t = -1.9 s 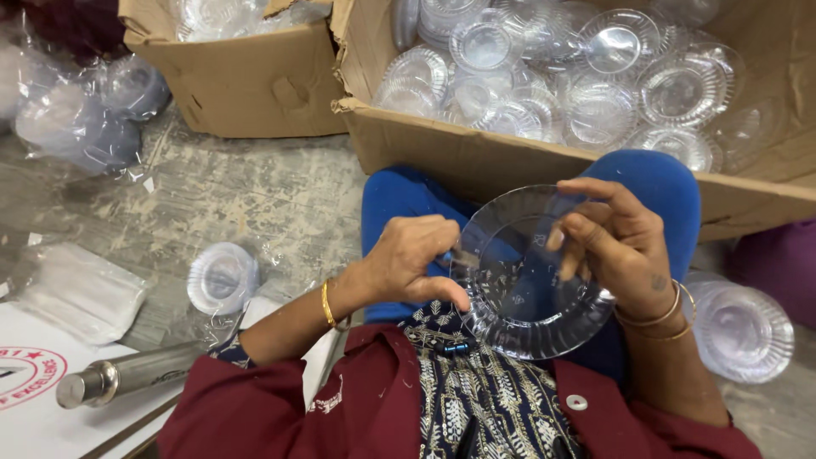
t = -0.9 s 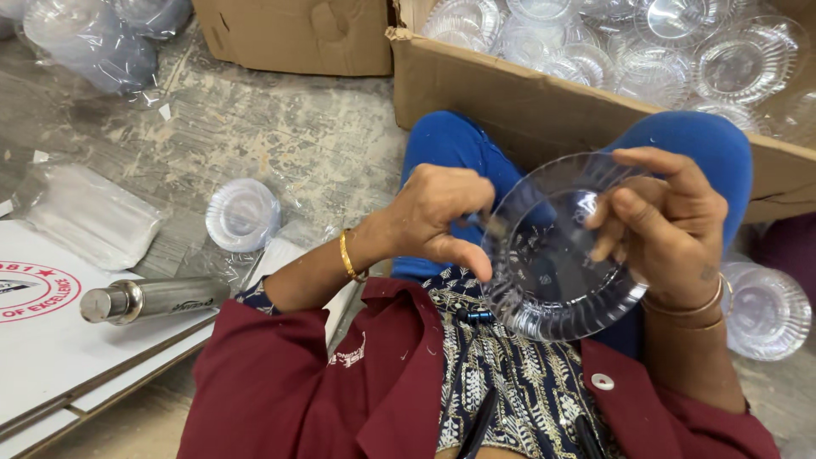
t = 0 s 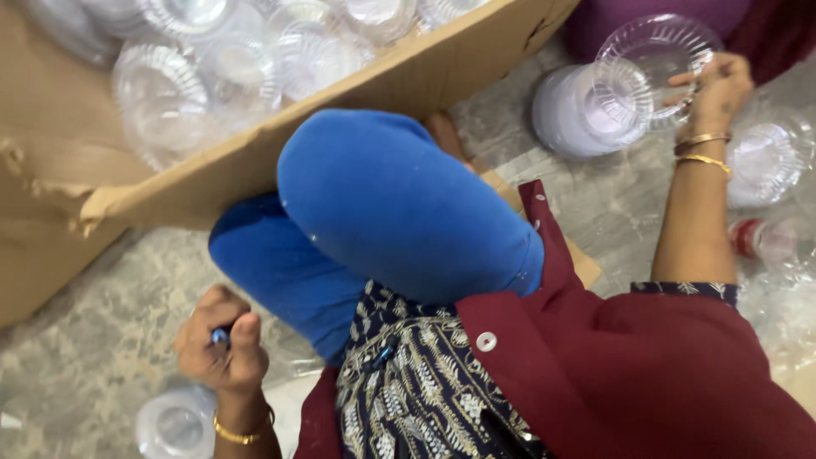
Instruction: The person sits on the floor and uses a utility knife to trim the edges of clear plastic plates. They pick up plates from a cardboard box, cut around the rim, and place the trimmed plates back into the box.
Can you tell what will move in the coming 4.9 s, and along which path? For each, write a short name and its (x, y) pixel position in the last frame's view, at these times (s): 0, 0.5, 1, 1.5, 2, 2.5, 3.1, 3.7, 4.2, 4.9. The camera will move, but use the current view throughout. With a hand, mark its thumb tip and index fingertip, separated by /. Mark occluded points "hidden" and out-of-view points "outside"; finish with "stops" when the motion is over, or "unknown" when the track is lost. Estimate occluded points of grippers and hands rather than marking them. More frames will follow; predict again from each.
blue-handled utility knife: (221, 337) (121, 248) outside outside outside outside outside outside outside outside
clear plastic plate: (658, 71) (662, 51) (662, 51) (662, 51) (662, 51) (662, 51) hidden hidden hidden hidden
clear plastic plate: hidden outside outside outside outside outside outside (362, 8) (382, 14) outside
left hand: (250, 309)/(243, 311) (160, 207)/(162, 221) outside outside outside outside outside outside outside (317, 13)/outside
right hand: (716, 60)/(714, 54) outside outside outside outside outside outside outside outside outside

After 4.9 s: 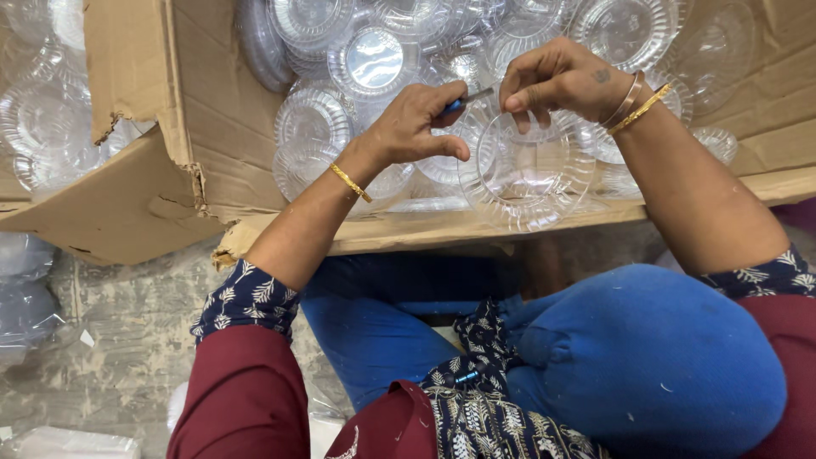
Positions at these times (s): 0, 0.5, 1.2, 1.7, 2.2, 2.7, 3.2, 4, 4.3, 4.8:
blue-handled utility knife: (451, 107) (410, 64) (417, 65) (435, 66) (447, 92) (453, 99) (459, 109) stops
clear plastic plate: (527, 156) (492, 92) (498, 99) (502, 135) (517, 151) (519, 168) (521, 176) (517, 173) stops
left hand: (465, 158)/(441, 122) (443, 66)/(427, 71) (444, 60)/(448, 25) (430, 59)/(448, 74) (450, 82)/(438, 113) (460, 89)/(448, 118) (466, 99)/(451, 127) (463, 100)/(445, 130) (461, 99)/(447, 131) (465, 122)/(445, 131)
right hand: (511, 106)/(509, 110) (503, 66)/(504, 49) (515, 34)/(506, 32) (503, 79)/(496, 79) (503, 92)/(497, 97) (494, 115)/(490, 121) (494, 121)/(490, 129) (492, 109)/(487, 122) stops

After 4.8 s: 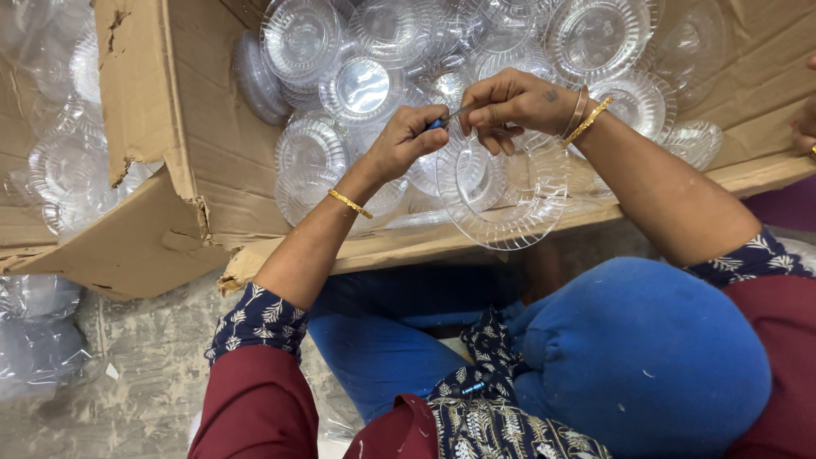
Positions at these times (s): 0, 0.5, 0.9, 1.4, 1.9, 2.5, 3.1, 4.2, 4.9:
blue-handled utility knife: (435, 125) (432, 115) (439, 117) (427, 106) (431, 127) (435, 116) (431, 108) (435, 122) (432, 110)
clear plastic plate: (502, 176) (505, 153) (509, 163) (508, 152) stops
left hand: (446, 135)/(431, 145) (448, 119)/(427, 135) (454, 133)/(439, 136) (440, 137)/(433, 122) (453, 145)/(424, 138) (451, 164)/(437, 127) (449, 143)/(432, 122) (459, 165)/(426, 137) (451, 152)/(435, 125)
right hand: (472, 119)/(469, 133) (482, 98)/(480, 112) (482, 108)/(479, 121) (485, 96)/(482, 111) (487, 94)/(484, 108) (486, 94)/(484, 106) (492, 80)/(491, 93) (490, 93)/(492, 103) (488, 87)/(493, 99)

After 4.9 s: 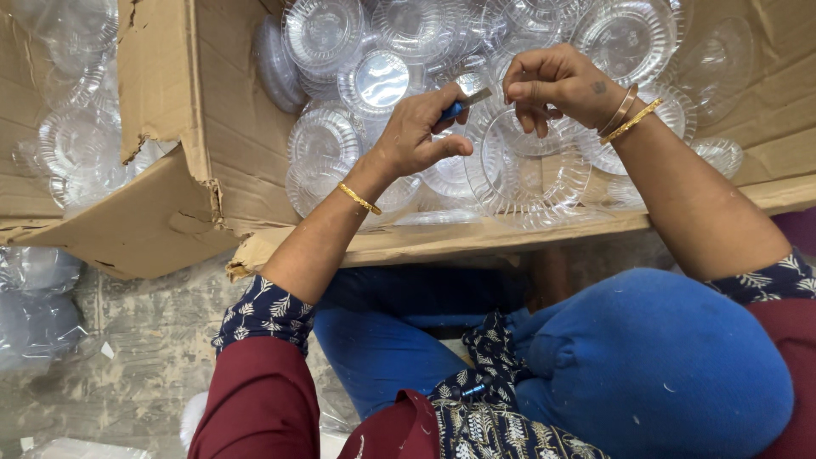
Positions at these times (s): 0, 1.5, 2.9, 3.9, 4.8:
left hand: (469, 153)/(453, 125) (471, 149)/(445, 128) (464, 142)/(439, 118) (466, 156)/(435, 131) (467, 154)/(432, 130)
right hand: (510, 90)/(513, 103) (514, 86)/(517, 99) (516, 75)/(518, 87) (511, 87)/(517, 97) (513, 82)/(517, 96)

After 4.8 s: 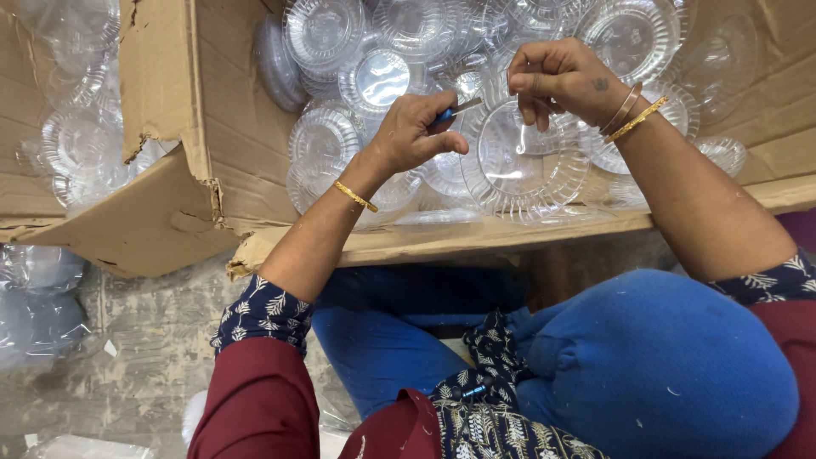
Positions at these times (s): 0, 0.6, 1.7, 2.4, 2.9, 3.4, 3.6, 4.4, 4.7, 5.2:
blue-handled utility knife: (445, 115) (443, 111) (438, 95) (441, 101) (439, 109) (439, 108) (439, 110) (439, 98) (437, 109) (435, 96)
clear plastic plate: (523, 143) (522, 138) (518, 129) (523, 130) (522, 126) (521, 122) (525, 122) (519, 114) (522, 104) (524, 104)
left hand: (467, 152)/(432, 128) (463, 134)/(437, 122) (463, 143)/(436, 107) (467, 150)/(439, 119) (467, 134)/(428, 123) (466, 118)/(426, 122) (466, 116)/(430, 123) (467, 162)/(443, 105) (469, 146)/(428, 118) (466, 146)/(432, 110)
right hand: (513, 80)/(518, 94) (518, 72)/(520, 84) (521, 59)/(522, 72) (522, 63)/(526, 75) (528, 52)/(531, 66) (533, 48)/(536, 61) (529, 57)/(531, 70) (532, 50)/(534, 65) (540, 39)/(539, 55) (539, 41)/(539, 56)

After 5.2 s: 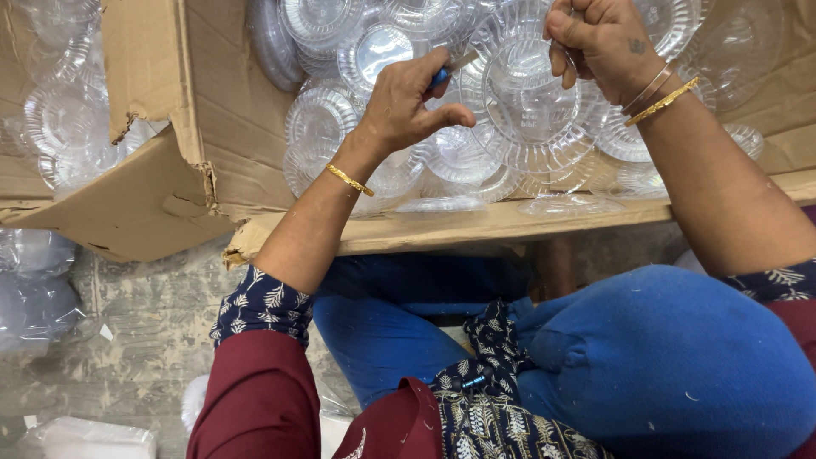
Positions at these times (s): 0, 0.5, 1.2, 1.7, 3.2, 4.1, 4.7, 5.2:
blue-handled utility knife: (440, 77) (439, 83) (440, 77) (441, 77) (439, 70) (444, 99) (437, 65) (450, 80)
clear plastic plate: (533, 87) (533, 84) (533, 86) (532, 80) (536, 64) (537, 59) (535, 64) (537, 67)
left hand: (473, 130)/(436, 92) (475, 117)/(437, 94) (471, 114)/(435, 90) (473, 119)/(437, 93) (487, 124)/(442, 84) (492, 115)/(447, 105) (493, 127)/(445, 69) (499, 127)/(447, 100)
right hand: (552, 18)/(551, 35) (554, 14)/(553, 34) (551, 17)/(552, 36) (556, 10)/(557, 31) (559, 2)/(557, 25) outside/(560, 16) outside/(557, 22) (561, 0)/(557, 25)

